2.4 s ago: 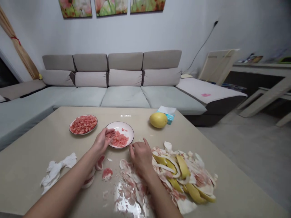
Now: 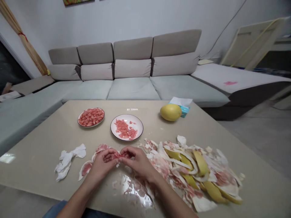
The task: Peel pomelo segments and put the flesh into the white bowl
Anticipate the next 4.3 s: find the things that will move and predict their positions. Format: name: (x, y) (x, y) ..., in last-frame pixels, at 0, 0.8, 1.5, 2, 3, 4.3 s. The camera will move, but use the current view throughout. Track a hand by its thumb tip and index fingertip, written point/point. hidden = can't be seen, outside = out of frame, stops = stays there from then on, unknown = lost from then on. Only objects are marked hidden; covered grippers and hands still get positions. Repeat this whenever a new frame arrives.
pink pomelo segment: (117, 156) (114, 151) (115, 152) (114, 152) (111, 150) (118, 159)
left hand: (121, 159)/(118, 154) (115, 152)/(115, 148) (115, 154)/(115, 148) (113, 154)/(113, 148) (113, 152)/(113, 146) (117, 161)/(118, 154)
right hand: (120, 158)/(120, 156) (130, 138)/(128, 131) (119, 151)/(119, 155) (118, 152)/(118, 154) (125, 135)/(123, 134) (122, 159)/(121, 160)

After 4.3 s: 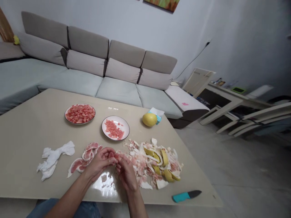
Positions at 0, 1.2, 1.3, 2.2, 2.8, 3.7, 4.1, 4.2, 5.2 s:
pink pomelo segment: (113, 157) (120, 162) (120, 164) (115, 162) (121, 166) (118, 167) (117, 168) (118, 168) (120, 167)
left hand: (117, 159)/(115, 153) (119, 162)/(119, 161) (119, 163)/(119, 161) (119, 162)/(117, 159) (121, 162)/(120, 167) (121, 166)/(120, 170) stops
right hand: (118, 157)/(116, 157) (121, 165)/(121, 161) (118, 169)/(120, 161) (129, 162)/(125, 163) (122, 168)/(120, 164) (121, 170)/(118, 167) (120, 167)/(118, 168) (120, 167)/(118, 168) (124, 164)/(120, 166)

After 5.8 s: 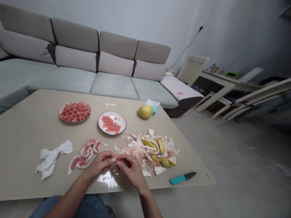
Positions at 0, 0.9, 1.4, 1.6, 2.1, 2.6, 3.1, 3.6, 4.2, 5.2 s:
left hand: (116, 159)/(115, 162) (115, 157)/(114, 157) (116, 160)/(116, 160) (119, 159)/(120, 154) (118, 155)/(120, 152) (119, 158)/(121, 157) (117, 157)/(118, 156) (116, 159)/(118, 160) (120, 161)/(122, 162) (112, 120)/(110, 123)
right hand: (116, 162)/(116, 161) (125, 162)/(124, 159) (123, 160)/(123, 158) (124, 159)/(124, 156) (122, 162)/(119, 156) (123, 161)/(117, 156) (120, 161)/(118, 160) (122, 159)/(122, 166) (121, 160)/(122, 165) (139, 163)/(140, 169)

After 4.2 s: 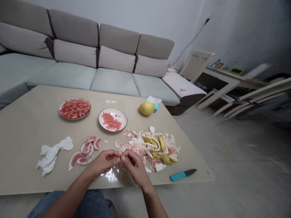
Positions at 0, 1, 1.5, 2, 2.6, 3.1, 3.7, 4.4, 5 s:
pink pomelo segment: (119, 157) hidden hidden (111, 154) (116, 151) (114, 152) (114, 151) (110, 140) (101, 146)
left hand: (121, 158)/(122, 159) (113, 117)/(111, 120) (116, 118)/(114, 123) (113, 139)/(122, 145) (118, 153)/(118, 152) (117, 152)/(117, 152) (115, 149)/(115, 150) (111, 143)/(111, 143) (103, 143)/(102, 138)
right hand: (122, 157)/(123, 162) (140, 160)/(141, 166) (138, 157)/(136, 153) (118, 156)/(116, 150) (120, 150)/(118, 152) (117, 153)/(117, 152) (120, 152)/(120, 154) (113, 136)/(108, 138) (115, 124)/(113, 124)

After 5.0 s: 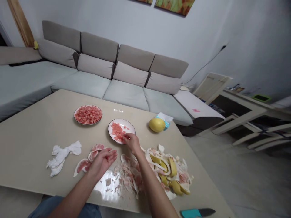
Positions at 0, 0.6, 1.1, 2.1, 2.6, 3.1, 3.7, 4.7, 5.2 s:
pink pomelo segment: (109, 156) (117, 160) (125, 164) (124, 167) (124, 169) (123, 164) (125, 168) stops
left hand: (112, 153)/(110, 148) (113, 148)/(122, 150) (125, 164)/(126, 159) (125, 164)/(125, 163) (127, 167)/(125, 165) (125, 167)/(125, 161) (128, 173)/(128, 169) (128, 169)/(125, 166) (127, 169)/(125, 166)
right hand: (124, 136)/(122, 135) (118, 165)/(116, 161) (129, 167)/(126, 167) (128, 168)/(125, 170) (129, 172)/(128, 177) (135, 172)/(136, 177) (130, 173)/(130, 166) (128, 172)/(127, 170) (130, 171)/(129, 169)

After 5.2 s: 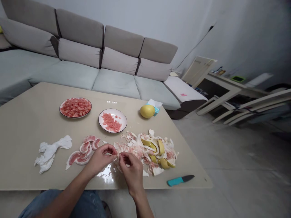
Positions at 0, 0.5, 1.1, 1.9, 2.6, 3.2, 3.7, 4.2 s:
pink pomelo segment: (116, 154) (115, 153) (108, 147) (113, 152) (112, 149) (115, 153) (112, 149) (103, 144)
left hand: (118, 155)/(116, 153) (117, 153)/(117, 150) (111, 146)/(111, 143) (115, 150)/(115, 149) (113, 150)/(114, 147) (118, 157)/(117, 153) (113, 149)/(113, 144) (107, 144)/(106, 141)
right hand: (121, 156)/(120, 155) (122, 154)/(121, 152) (117, 143)/(113, 141) (116, 150)/(115, 156) (125, 153)/(125, 158) (117, 155)/(116, 154) (121, 146)/(120, 147) (115, 138)/(112, 137)

